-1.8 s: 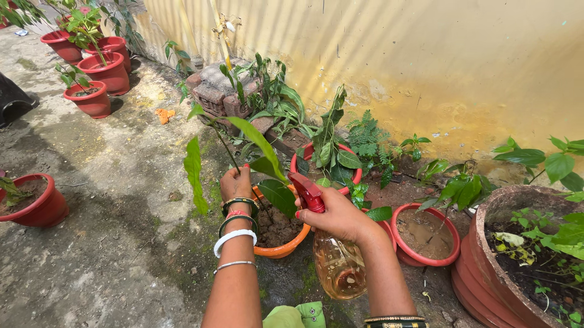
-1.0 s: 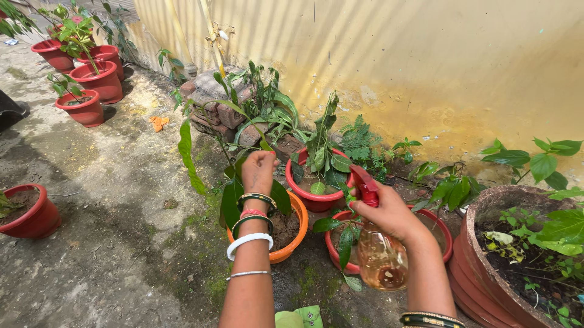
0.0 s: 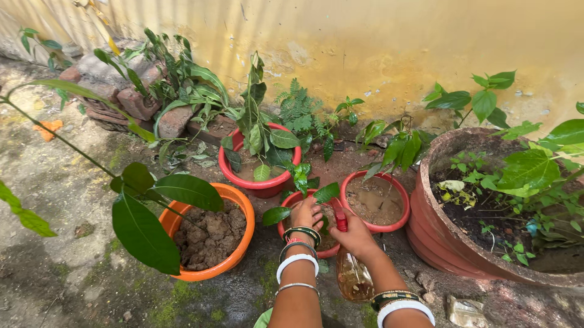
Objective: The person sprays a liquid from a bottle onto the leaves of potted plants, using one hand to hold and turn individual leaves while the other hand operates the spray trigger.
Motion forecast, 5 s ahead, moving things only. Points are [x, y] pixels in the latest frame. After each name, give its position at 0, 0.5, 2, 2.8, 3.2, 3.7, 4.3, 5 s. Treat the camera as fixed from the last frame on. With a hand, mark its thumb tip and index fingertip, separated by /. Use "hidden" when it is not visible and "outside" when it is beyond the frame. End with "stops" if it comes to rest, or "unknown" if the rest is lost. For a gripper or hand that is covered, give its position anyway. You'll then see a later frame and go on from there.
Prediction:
clear amber spray bottle with red trigger: [351, 261] [354, 265] [358, 273] [359, 279] [354, 281] [354, 285] [357, 280] [360, 285]
left hand: [312, 198]/[315, 200] [291, 194]/[309, 192] [296, 195]/[311, 197] [282, 213]/[283, 216] [302, 209]/[307, 214] [302, 207]/[310, 211] [283, 200]/[304, 201] [277, 205]/[284, 214]
right hand: [333, 231]/[339, 216] [333, 235]/[335, 224] [334, 240]/[333, 227] [332, 238]/[332, 233] [326, 239]/[328, 232] [319, 242]/[319, 230] [326, 231]/[326, 233] [324, 240]/[327, 238]

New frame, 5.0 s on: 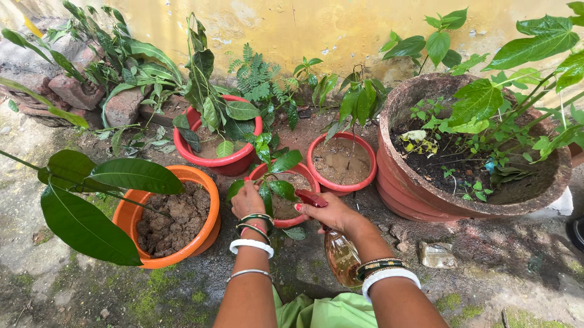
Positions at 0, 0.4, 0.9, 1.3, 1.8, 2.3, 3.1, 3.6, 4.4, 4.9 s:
left hand: [249, 181]/[258, 189] [244, 180]/[266, 188] [250, 182]/[261, 191] [247, 190]/[232, 176] [265, 188]/[265, 187] [262, 186]/[261, 184] [264, 163]/[275, 164] [247, 165]/[272, 166] [244, 167]/[270, 168] [270, 178]/[280, 187]
right hand: [298, 208]/[302, 206] [291, 214]/[293, 214] [293, 216]/[297, 216] [290, 204]/[293, 206] [289, 206]/[292, 211] [290, 212]/[293, 215] [306, 195]/[308, 195] [304, 194]/[307, 195] [309, 193]/[315, 197] [303, 210]/[306, 207]

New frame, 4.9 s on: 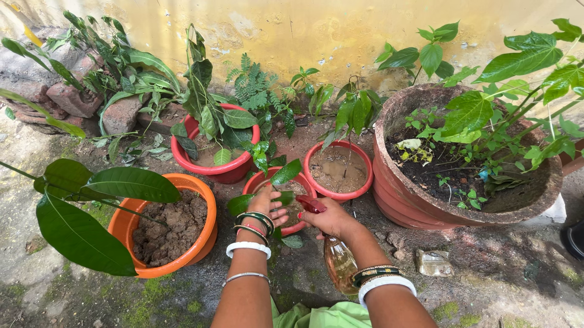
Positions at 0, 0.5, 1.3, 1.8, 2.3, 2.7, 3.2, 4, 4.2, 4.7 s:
clear amber spray bottle with red trigger: [337, 252] [340, 256] [333, 257] [335, 255] [338, 207] [392, 185] [408, 188] [414, 195] [414, 193] [415, 188]
left hand: [267, 184]/[278, 194] [268, 182]/[280, 190] [266, 204]/[264, 205] [256, 199]/[258, 200] [261, 150]/[264, 149] [351, 107]/[357, 104] [343, 97]/[354, 105] [340, 118]/[333, 103] [339, 119]/[332, 103] [333, 115]/[328, 103]
right hand: [301, 217]/[303, 214] [303, 221]/[305, 219] [294, 223]/[296, 223] [296, 224]/[298, 221] [324, 158]/[323, 159] [368, 132]/[371, 133] [378, 131]/[377, 130] [371, 138]/[375, 145] [376, 136]/[375, 138] [374, 134]/[373, 135]

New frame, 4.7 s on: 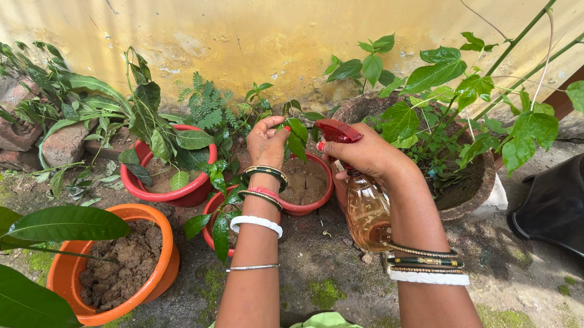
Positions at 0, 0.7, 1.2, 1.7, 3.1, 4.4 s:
clear amber spray bottle with red trigger: [366, 197] [365, 198] [356, 190] [358, 198] [367, 204] [345, 203]
left hand: [287, 131]/[281, 120] [277, 134]/[271, 121] [269, 134]/[263, 121] [269, 135]/[263, 123] [289, 129]/[296, 132] [248, 146]/[254, 146]
right hand: [322, 149]/[323, 149] [326, 152]/[328, 148] [330, 136]/[334, 138] [329, 143]/[330, 143] [329, 149]/[330, 149] [303, 154]/[303, 150]

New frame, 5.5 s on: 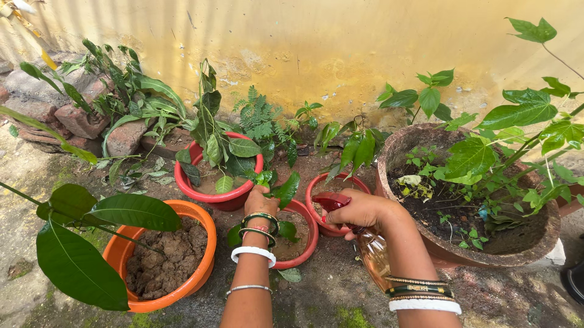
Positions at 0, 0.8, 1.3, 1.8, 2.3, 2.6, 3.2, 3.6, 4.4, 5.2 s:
clear amber spray bottle with red trigger: [371, 248] [363, 240] [358, 242] [344, 244] [338, 251] [341, 250] [351, 251] [355, 253] [355, 250] [369, 248]
left hand: [277, 201]/[269, 193] [273, 195]/[270, 194] [262, 201]/[259, 200] [262, 221]/[254, 218] [259, 219]/[256, 219] [259, 218]/[257, 218] [252, 208]/[254, 209] [253, 208]/[255, 207] [275, 203]/[275, 195] [279, 203]/[277, 198]
right hand: [327, 220]/[330, 220] [322, 209]/[316, 202] [308, 217]/[314, 217] [299, 217]/[301, 215] [293, 225]/[290, 220] [292, 225]/[289, 221] [305, 226]/[309, 224] [311, 228]/[316, 229] [312, 222]/[312, 220] [331, 215]/[330, 212]

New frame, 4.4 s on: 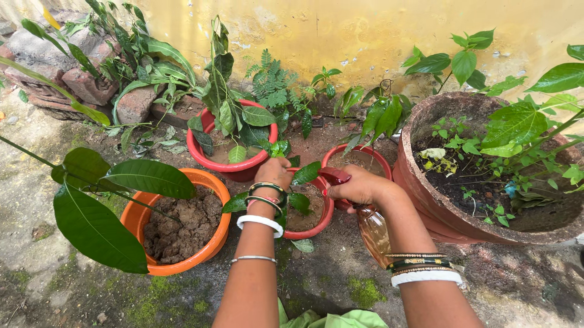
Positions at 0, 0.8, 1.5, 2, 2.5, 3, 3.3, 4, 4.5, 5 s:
clear amber spray bottle with red trigger: [371, 223] [386, 222] [385, 232] [386, 230] [386, 231] [368, 235] [370, 232] [372, 230] [375, 230] [377, 227]
left hand: [288, 174]/[288, 166] [292, 174]/[290, 169] [296, 200]/[288, 192] [285, 189]/[282, 182] [285, 185]/[282, 182] [275, 194]/[266, 190] [277, 193]/[271, 196] [283, 177]/[274, 176] [292, 175]/[291, 180] [293, 175]/[290, 181]
right hand: [328, 194]/[327, 192] [347, 187]/[347, 184] [340, 209]/[338, 206] [343, 210]/[343, 208] [344, 210]/[345, 208] [324, 211]/[324, 204] [327, 216]/[327, 212] [332, 200]/[334, 191] [334, 197]/[331, 187] [339, 192]/[338, 185]

